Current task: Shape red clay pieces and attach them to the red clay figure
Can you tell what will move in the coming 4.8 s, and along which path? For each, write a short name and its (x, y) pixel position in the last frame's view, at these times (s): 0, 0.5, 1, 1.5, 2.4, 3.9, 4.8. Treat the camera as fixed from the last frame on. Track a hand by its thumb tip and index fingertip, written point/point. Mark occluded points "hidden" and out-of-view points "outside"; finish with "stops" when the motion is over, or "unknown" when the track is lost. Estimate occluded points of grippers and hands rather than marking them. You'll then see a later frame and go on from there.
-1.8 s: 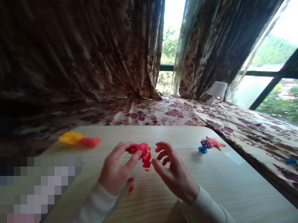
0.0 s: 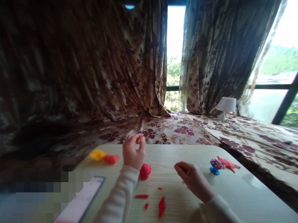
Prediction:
tiny red clay strip: (160, 188) (160, 188) (162, 183) (165, 176) (159, 181) (162, 180) (171, 173)
left hand: (143, 137)/(145, 135) (153, 168)/(159, 170) (144, 173)/(151, 168) (157, 181)/(160, 175) (160, 185)/(161, 185) unknown
right hand: (176, 167)/(174, 173) (184, 175)/(179, 178) (162, 184)/(162, 190) (168, 177)/(166, 178) (164, 183)/(158, 181) (166, 183)/(163, 182) (173, 174)/(172, 176)

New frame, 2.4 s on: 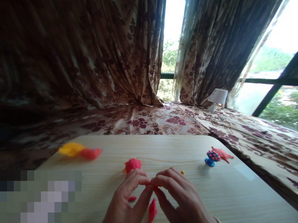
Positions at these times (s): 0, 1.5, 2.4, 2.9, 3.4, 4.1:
tiny red clay strip: (151, 184) (154, 182) (165, 172) (160, 177) (157, 175) (159, 179)
small yellow clay ball: (183, 172) (183, 172) (183, 172) (183, 172) (183, 172) (169, 173)
right hand: (157, 187)/(149, 187) (159, 185)/(156, 185) (169, 173)/(166, 176) (165, 179)/(160, 181) (188, 166)/(183, 168) (171, 173)/(168, 172)

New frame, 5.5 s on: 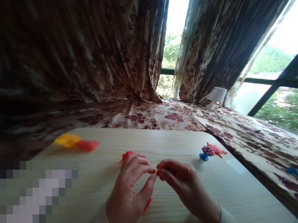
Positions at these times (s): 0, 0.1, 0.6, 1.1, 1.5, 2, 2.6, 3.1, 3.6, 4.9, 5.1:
red clay figure with yellow trim: (127, 156) (127, 156) (127, 156) (127, 156) (127, 156) (127, 156) (127, 156) (127, 156) (127, 156) (135, 157) (138, 160)
tiny red clay strip: (156, 173) (156, 174) (156, 175) (155, 175) (156, 173) (155, 174) (156, 174) (157, 173) (155, 170) (150, 165) (150, 164)
small yellow clay ball: (159, 170) (159, 170) (157, 172) (156, 173) (156, 173) (155, 172) (155, 174) (156, 173) (157, 174) (149, 168) (149, 167)
left hand: (151, 174)/(155, 174) (149, 172)/(154, 172) (151, 172)/(155, 173) (153, 173)/(155, 180) (156, 173)/(159, 180) (155, 171)/(157, 180) (155, 172)/(162, 176) (155, 170)/(160, 178) (155, 170)/(161, 179) (133, 161)/(135, 150) (136, 165)/(140, 152)
right hand: (158, 171)/(156, 173) (159, 170)/(156, 171) (158, 173)/(155, 175) (158, 174)/(156, 176) (159, 172)/(151, 173) (158, 176)/(154, 174) (158, 175)/(154, 177) (157, 174)/(157, 174) (159, 171)/(156, 168) (147, 166)/(147, 163) (150, 165)/(150, 159)

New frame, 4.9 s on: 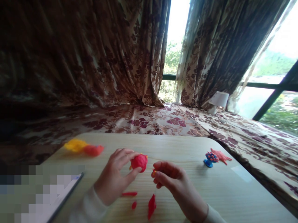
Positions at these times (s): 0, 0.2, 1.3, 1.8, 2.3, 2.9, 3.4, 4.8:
red clay figure with yellow trim: (139, 163) (143, 166) (148, 169) (148, 171) (149, 169) (152, 171) (152, 171) (145, 162)
tiny red clay strip: (154, 170) (154, 170) (157, 170) (158, 169) (159, 169) (160, 170) (160, 172) (150, 168)
small yellow clay ball: (153, 174) (154, 173) (156, 176) (157, 178) (160, 174) (161, 177) (161, 176) (152, 169)
left hand: (137, 166)/(140, 156) (141, 170)/(144, 158) (143, 176)/(148, 161) (145, 178)/(150, 164) (144, 175)/(149, 161) (146, 178)/(154, 165) (146, 178)/(152, 164) (139, 169)/(142, 156)
right hand: (152, 172)/(152, 169) (154, 171)/(154, 164) (155, 171)/(151, 174) (155, 169)/(153, 177) (164, 159)/(158, 170) (159, 169)/(156, 169) (162, 164)/(161, 163) (165, 160)/(161, 165)

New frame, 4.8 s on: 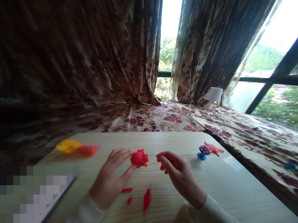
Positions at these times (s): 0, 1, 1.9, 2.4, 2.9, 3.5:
red clay figure with yellow trim: (139, 159) (138, 171) (143, 176) (143, 176) (145, 176) (120, 153)
left hand: (133, 165)/(136, 152) (132, 159)/(139, 157) (139, 167)/(143, 163) (139, 166)/(143, 163) (142, 168)/(144, 166) (122, 154)/(120, 150)
right hand: (159, 155)/(156, 160) (155, 165)/(155, 164) (153, 170)/(151, 171) (153, 172)/(152, 163) (153, 173)/(152, 173) (164, 156)/(159, 154)

